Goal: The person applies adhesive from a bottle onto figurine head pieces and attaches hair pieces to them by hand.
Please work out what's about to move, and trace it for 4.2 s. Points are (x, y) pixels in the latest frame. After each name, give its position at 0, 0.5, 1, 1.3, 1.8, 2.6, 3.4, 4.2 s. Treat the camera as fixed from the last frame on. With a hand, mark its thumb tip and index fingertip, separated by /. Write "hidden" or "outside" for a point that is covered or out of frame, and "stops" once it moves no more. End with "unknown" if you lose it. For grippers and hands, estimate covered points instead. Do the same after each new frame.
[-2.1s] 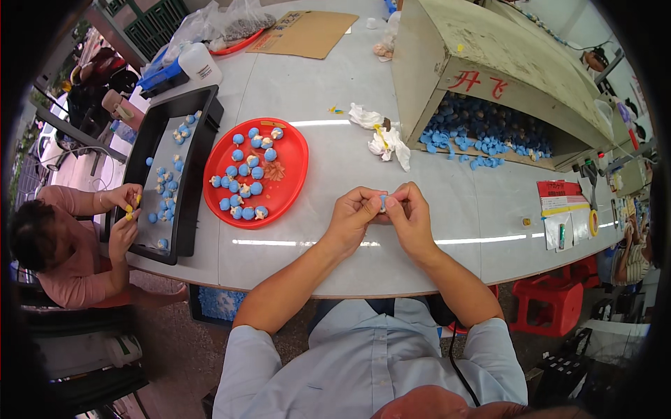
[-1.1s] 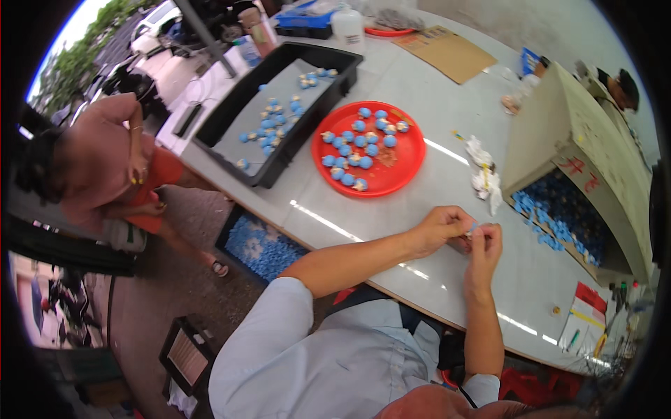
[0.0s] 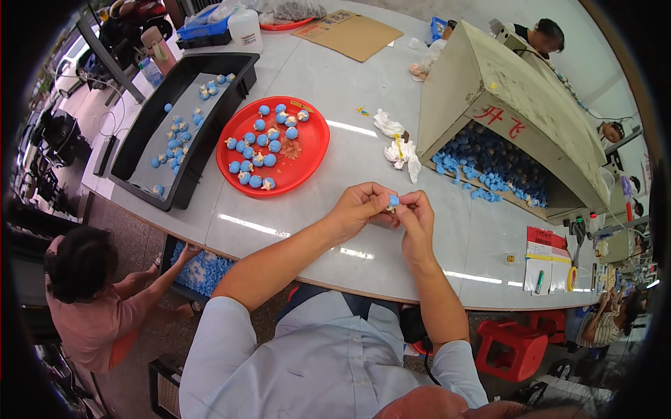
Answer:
left hand: (386, 194)/(393, 197) (393, 208)/(388, 188) (388, 201)/(389, 196) (385, 207)/(384, 204) (385, 208)/(384, 203) (386, 209)/(384, 207) (394, 209)/(389, 204) (399, 182)/(394, 181)
right hand: (398, 204)/(402, 201) (400, 201)/(398, 195) (399, 201)/(400, 195) (394, 209)/(395, 206) (392, 211)/(393, 207) (391, 212)/(393, 208) (399, 207)/(400, 204) (415, 178)/(410, 177)

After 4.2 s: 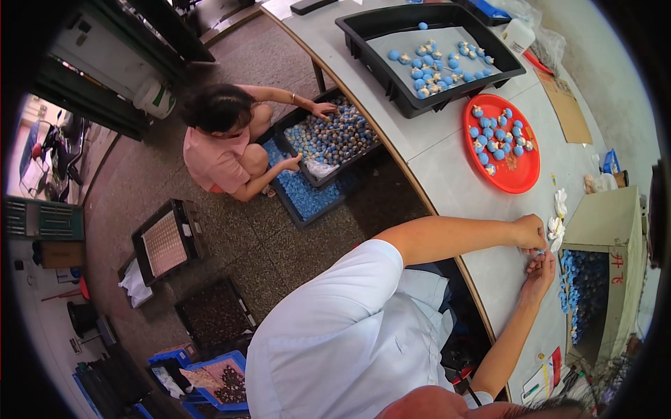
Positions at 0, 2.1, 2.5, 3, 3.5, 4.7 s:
figurine head with blue hair: (541, 252) (519, 185) stops
left hand: (544, 247)/(539, 243) (147, 384)/(140, 374) (158, 381)/(145, 371) (190, 334)/(182, 304) (490, 250)/(500, 236) (476, 245)/(478, 230)

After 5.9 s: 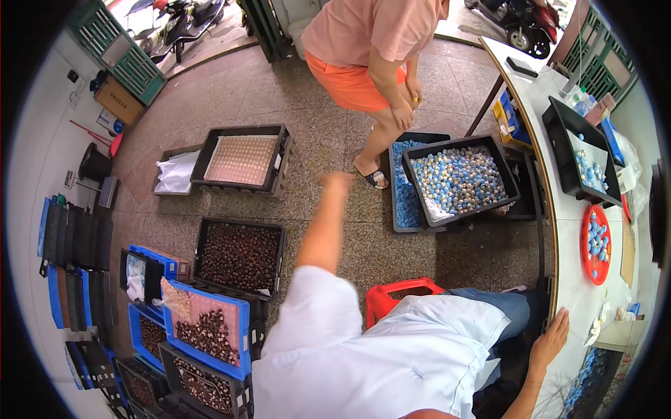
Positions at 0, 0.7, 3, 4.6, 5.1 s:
left hand: (333, 160)/(351, 173) (277, 193)/(279, 195) (561, 260)/(567, 250) (569, 349)/(561, 350) (565, 346)/(565, 345)
right hand: (555, 332)/(566, 308) (554, 333)/(566, 305) (536, 328)/(557, 315) (561, 354)/(584, 345) outside

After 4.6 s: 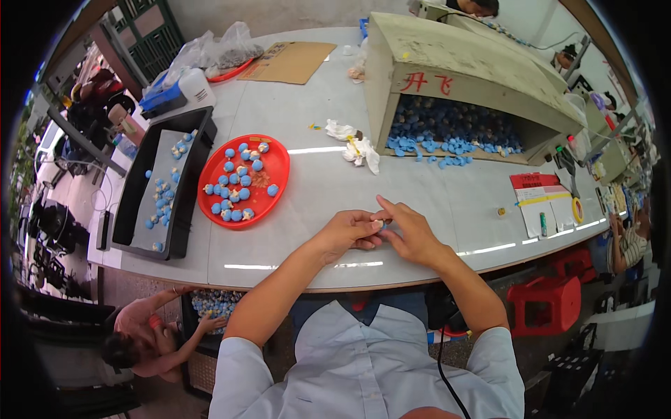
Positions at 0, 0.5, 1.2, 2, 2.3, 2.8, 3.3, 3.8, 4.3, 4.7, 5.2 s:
figurine head with blue hair: (379, 222) (375, 221) (401, 208) (392, 207) (395, 205) (368, 220) (371, 224) (372, 228) (369, 223) stops
translucent glue bottle with blue nozzle: (504, 211) (504, 211) (437, 208) (429, 207) (434, 209) (404, 219) (407, 237) (401, 238) (393, 242) stops
left hand: (381, 222)/(385, 220) (378, 222)/(379, 215) (398, 214)/(397, 207) (392, 212)/(390, 203) (396, 214)/(394, 204) (369, 220)/(371, 214) (372, 227)/(375, 219) (372, 229)/(377, 223) (370, 223)/(372, 219) stops
right hand: (385, 234)/(380, 197) (500, 219)/(519, 214) (433, 206)/(437, 198) (431, 200)/(435, 192) (431, 203)/(436, 195) (405, 221)/(410, 200) (398, 236)/(403, 224) (393, 238)/(397, 226) (386, 240)/(391, 229) stops

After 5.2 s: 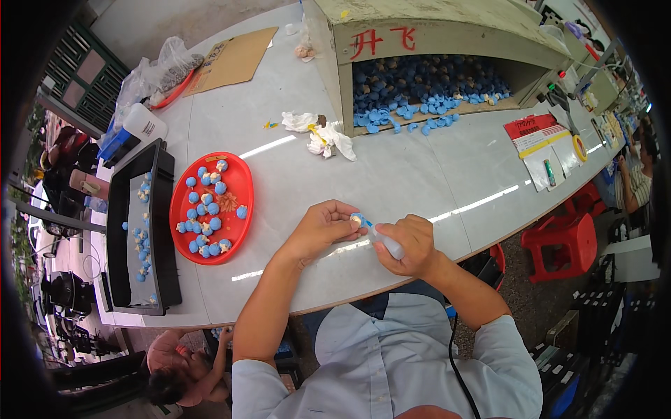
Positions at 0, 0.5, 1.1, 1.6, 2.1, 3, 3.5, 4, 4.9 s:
translucent glue bottle with blue nozzle: (389, 244) (402, 240) (489, 172) (503, 171) (399, 244) (401, 241) (481, 186) (498, 177) (417, 239)
left hand: (358, 221)/(359, 214) (356, 220)/(358, 212) (355, 213)/(355, 204) (356, 218)/(355, 201) (353, 222)/(352, 205) (355, 223)/(354, 206) (363, 235)/(355, 214) (364, 242)/(363, 218) (367, 229)/(367, 212)
right hand: (379, 240)/(383, 228) (387, 239)/(390, 224) (484, 174)/(490, 163) (499, 170)/(507, 162) (389, 246)/(390, 226) (390, 242)/(391, 223) (476, 187)/(483, 175) (494, 179)/(501, 171) (415, 244)/(419, 219)

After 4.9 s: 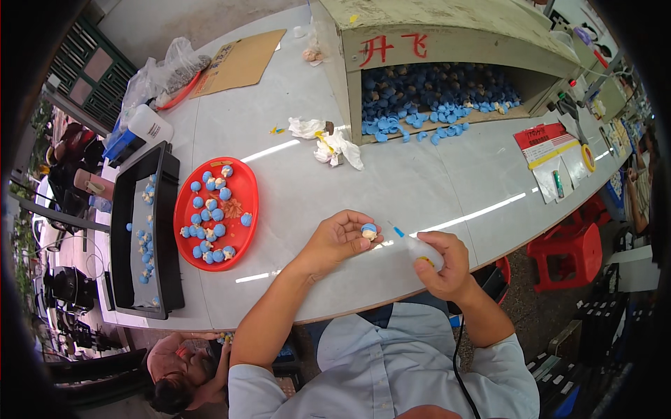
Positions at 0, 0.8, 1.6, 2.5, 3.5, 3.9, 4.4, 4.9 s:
figurine head with blue hair: (369, 231) (370, 233) (369, 232) (365, 227) (365, 223) (364, 221) (370, 217) (369, 219)
translucent glue bottle with blue nozzle: (424, 252) (409, 259) (428, 250) (512, 189) stops
blue hair piece: hidden hidden hidden hidden (440, 141) (392, 208) (379, 214) (375, 217)
left hand: (373, 240)/(373, 223) (373, 244)/(372, 223) (372, 242)/(373, 223) (365, 233)/(369, 217) (365, 229)/(368, 214) (363, 226)/(366, 212) (360, 215)/(369, 210) (362, 215)/(374, 213)
right hand: (421, 257)/(426, 232) (402, 259)/(404, 243) (422, 255)/(424, 234) (521, 197)/(533, 190) (443, 145)/(443, 135) (398, 212)/(398, 194) (381, 221)/(381, 206) (383, 224)/(379, 210)

